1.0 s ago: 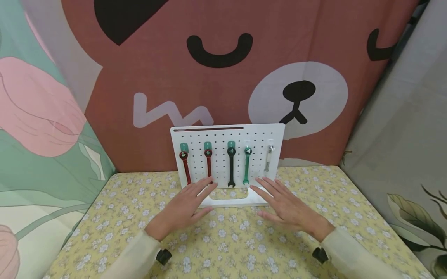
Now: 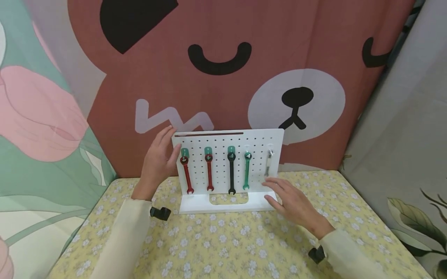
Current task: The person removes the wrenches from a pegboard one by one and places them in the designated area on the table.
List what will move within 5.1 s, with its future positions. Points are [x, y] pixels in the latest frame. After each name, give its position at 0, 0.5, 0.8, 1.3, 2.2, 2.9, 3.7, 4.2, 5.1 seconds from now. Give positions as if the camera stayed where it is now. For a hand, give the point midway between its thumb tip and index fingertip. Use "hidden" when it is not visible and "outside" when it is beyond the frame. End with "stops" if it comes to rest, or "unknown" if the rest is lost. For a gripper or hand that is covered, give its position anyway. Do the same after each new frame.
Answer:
small silver wrench: [268, 166] [268, 166] [268, 166] [268, 166] [266, 165] [267, 170] [273, 173] [280, 172] [288, 194]
right hand: [266, 191] [273, 175] [273, 169] [277, 164] [269, 163] [269, 161] [275, 163] [280, 161] [287, 184]

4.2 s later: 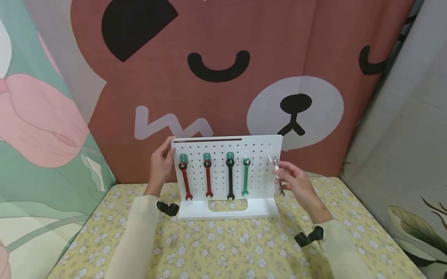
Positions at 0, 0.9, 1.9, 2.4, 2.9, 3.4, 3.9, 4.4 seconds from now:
small silver wrench: [279, 177] [287, 200] [282, 209] [282, 211] [285, 212] [285, 212] hidden hidden
right hand: [278, 167] [287, 190] [283, 201] [282, 203] [285, 205] [283, 203] [262, 185] [251, 180]

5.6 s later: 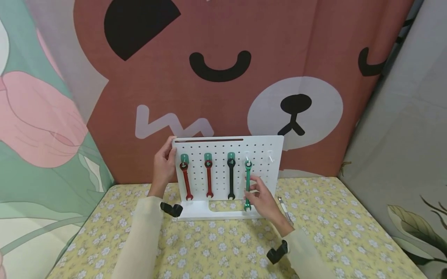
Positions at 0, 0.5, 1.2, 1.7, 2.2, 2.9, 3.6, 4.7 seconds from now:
green wrench: [248, 185] [247, 187] [249, 187] [252, 187] [253, 189] [270, 202] [291, 211] [292, 210]
right hand: [247, 183] [247, 185] [249, 183] [251, 183] [252, 185] [270, 195] [290, 203] [291, 206]

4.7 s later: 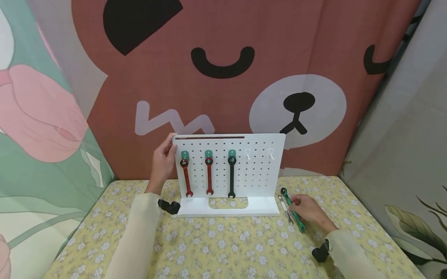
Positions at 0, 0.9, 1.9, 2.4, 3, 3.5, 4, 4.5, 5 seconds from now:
right hand: [291, 205] [292, 207] [258, 192] [242, 185] [235, 180] [233, 181] [233, 184] [233, 183] [234, 178]

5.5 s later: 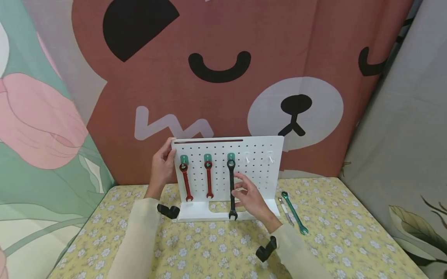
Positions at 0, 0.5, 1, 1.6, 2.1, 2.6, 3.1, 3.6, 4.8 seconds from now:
black wrench: [233, 189] [233, 189] [235, 190] [245, 200] [266, 209] [286, 213] [303, 212] [309, 211] [305, 212]
right hand: [234, 182] [235, 181] [237, 183] [246, 192] [268, 199] [287, 203] [303, 203] [308, 202] [304, 204]

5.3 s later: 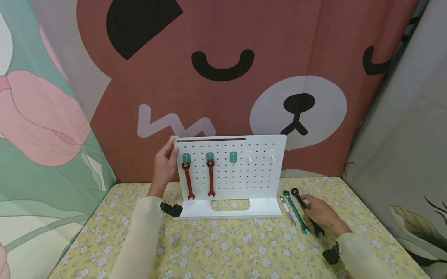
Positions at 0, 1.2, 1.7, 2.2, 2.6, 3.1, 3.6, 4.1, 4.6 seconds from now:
right hand: [306, 204] [297, 199] [261, 193] [235, 192] [226, 186] [216, 184] [212, 183] stops

